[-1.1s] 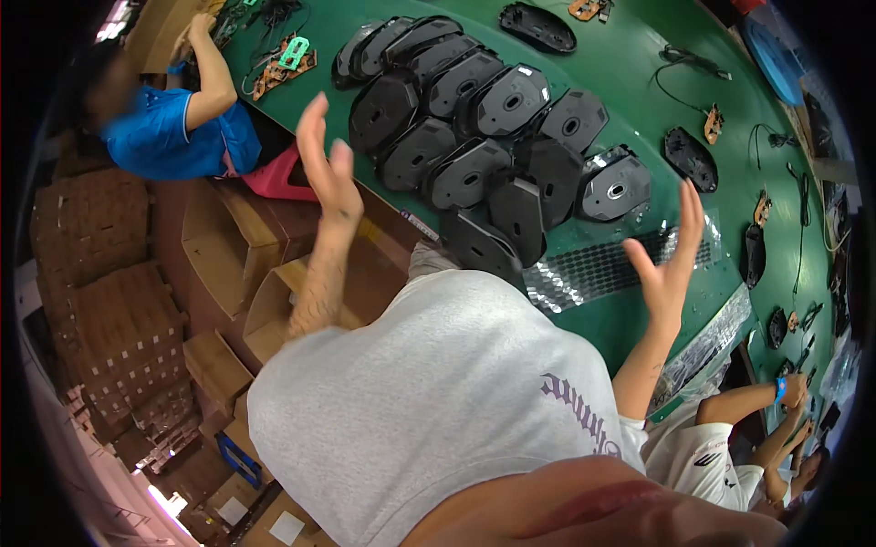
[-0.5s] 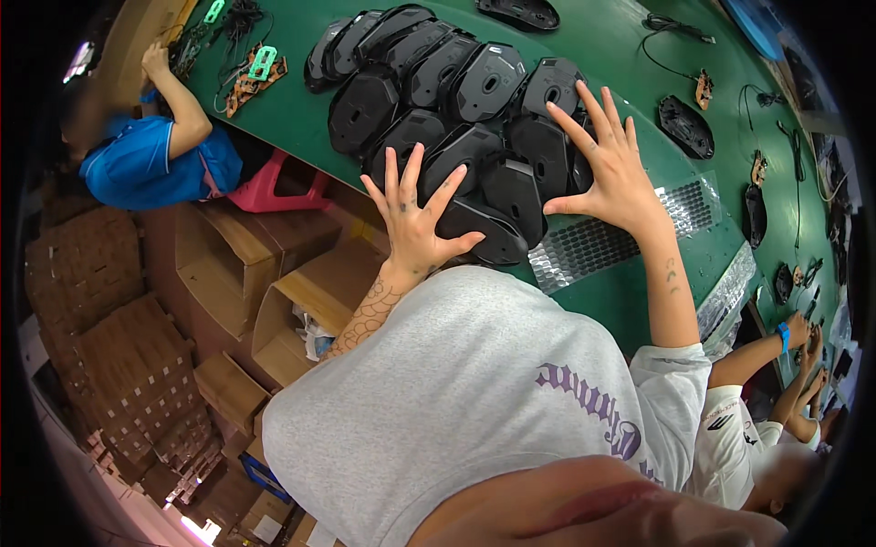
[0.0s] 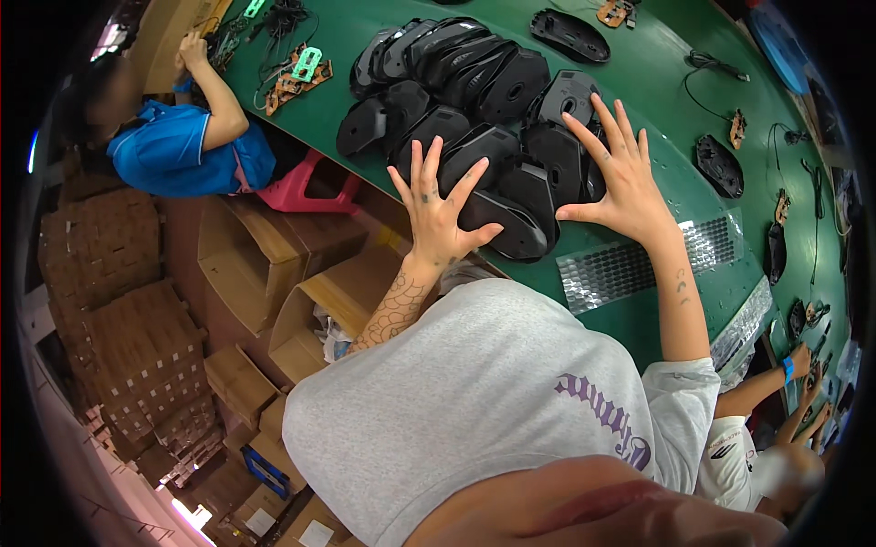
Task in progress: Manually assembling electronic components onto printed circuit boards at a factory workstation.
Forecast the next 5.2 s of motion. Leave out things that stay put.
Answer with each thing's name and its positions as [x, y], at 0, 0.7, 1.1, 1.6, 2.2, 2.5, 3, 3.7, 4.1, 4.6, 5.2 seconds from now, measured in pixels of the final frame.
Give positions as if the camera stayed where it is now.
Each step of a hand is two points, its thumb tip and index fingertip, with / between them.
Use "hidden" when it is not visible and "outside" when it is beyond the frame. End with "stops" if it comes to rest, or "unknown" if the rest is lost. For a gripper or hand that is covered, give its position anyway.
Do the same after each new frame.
pile of black mouse shells: [476, 130] [451, 119] [460, 114] [445, 110] [452, 108] [455, 103] [463, 113] stops
clear sheet of black adhesive dots: [646, 264] [646, 264] [646, 264] [646, 264] [646, 264] [640, 251] [647, 285] [632, 268] [625, 268] [628, 268] [616, 275]
left hand: [510, 230]/[486, 164] [377, 126]/[349, 104] [354, 97]/[332, 78] [451, 235]/[440, 184] [478, 190]/[454, 141] [470, 210]/[453, 152] [461, 234]/[466, 173] [507, 283]/[523, 281] [549, 335]/[581, 345] unknown
right hand: [557, 216]/[566, 123] [541, 211]/[555, 109] [530, 214]/[548, 114] [515, 193]/[535, 104] [533, 157]/[567, 80] [630, 206]/[684, 186] [637, 265]/[680, 224] [599, 263]/[642, 197] [598, 249]/[641, 201] [591, 240]/[634, 201] [628, 257]/[649, 232]

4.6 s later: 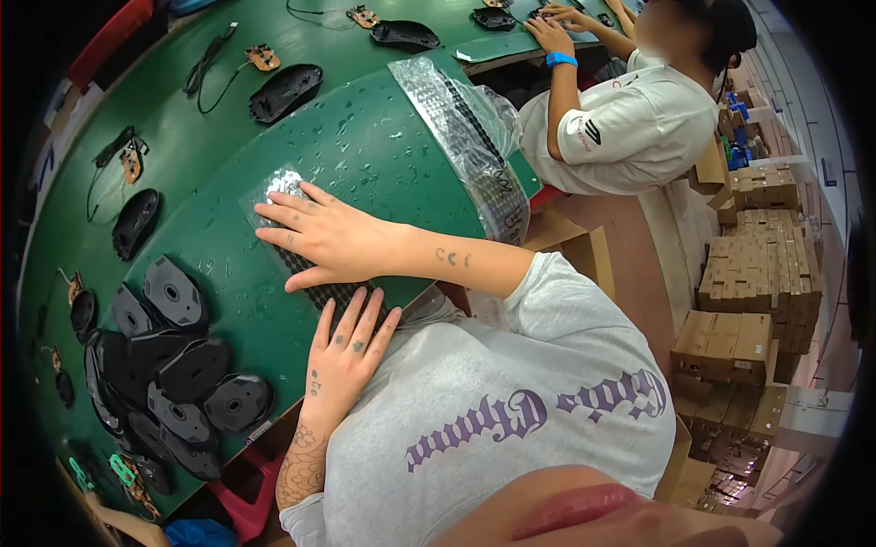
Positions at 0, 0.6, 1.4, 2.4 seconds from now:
clear sheet of black adhesive dots: [318, 257] [321, 273] [318, 283] [311, 281]
right hand: [293, 284]/[262, 228] [312, 251]/[288, 222] [295, 224]/[281, 214] [300, 225]/[294, 223]

